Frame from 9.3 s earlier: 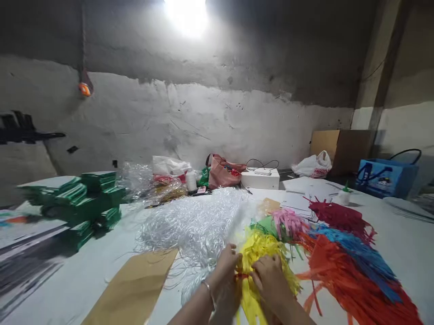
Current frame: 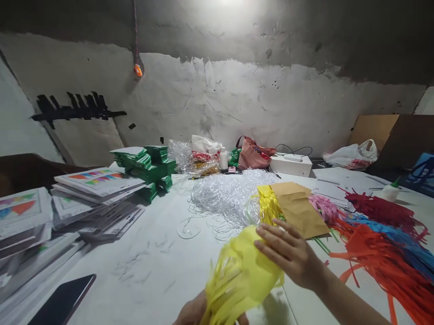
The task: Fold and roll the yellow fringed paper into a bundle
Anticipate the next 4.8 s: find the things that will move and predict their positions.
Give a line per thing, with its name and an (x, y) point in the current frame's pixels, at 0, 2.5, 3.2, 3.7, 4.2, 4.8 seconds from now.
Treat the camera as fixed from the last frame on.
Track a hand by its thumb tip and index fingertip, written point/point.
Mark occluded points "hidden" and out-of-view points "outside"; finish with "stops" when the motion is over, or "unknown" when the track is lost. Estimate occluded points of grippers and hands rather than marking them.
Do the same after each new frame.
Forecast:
yellow fringed paper sheets: (244, 271) (244, 290) (243, 287) (241, 287) (238, 291) (240, 286)
left hand: (211, 302)/(244, 297) (247, 324)/(240, 299) unknown
right hand: (276, 255)/(258, 246) (252, 296)/(255, 310) (250, 292)/(254, 273) (253, 291)/(249, 293) (255, 268)/(250, 267) (246, 287)/(249, 292)

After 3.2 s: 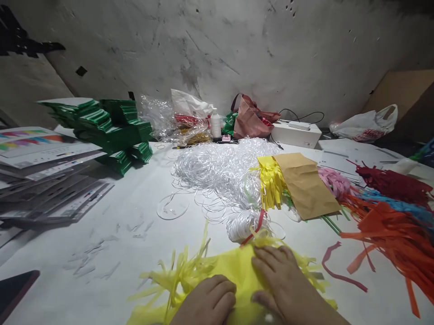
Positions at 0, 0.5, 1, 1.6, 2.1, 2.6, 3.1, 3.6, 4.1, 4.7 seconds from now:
yellow fringed paper sheets: (239, 282) (236, 282) (233, 280) (236, 279) (233, 279) (229, 280) (231, 281) (235, 281) (232, 278) (230, 280)
right hand: (249, 289)/(253, 262) (253, 289)/(247, 291) (253, 253)/(247, 252) (243, 280)/(246, 286) (250, 259)/(251, 265) (239, 267)/(243, 275) (248, 271)/(248, 283) (252, 260)/(252, 266) (240, 265)/(246, 277) (240, 266)/(241, 278)

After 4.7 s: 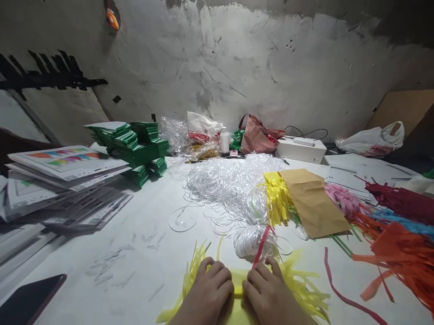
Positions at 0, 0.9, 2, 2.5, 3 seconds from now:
yellow fringed paper sheets: (238, 296) (242, 300) (238, 284) (259, 276) (341, 284)
left hand: (228, 286)/(229, 301) (224, 295)/(228, 308) (241, 307)/(236, 322) unknown
right hand: (248, 282)/(248, 295) (256, 280)/(257, 291) (261, 264)/(255, 273) (401, 211)/(386, 211) (377, 267)/(339, 257)

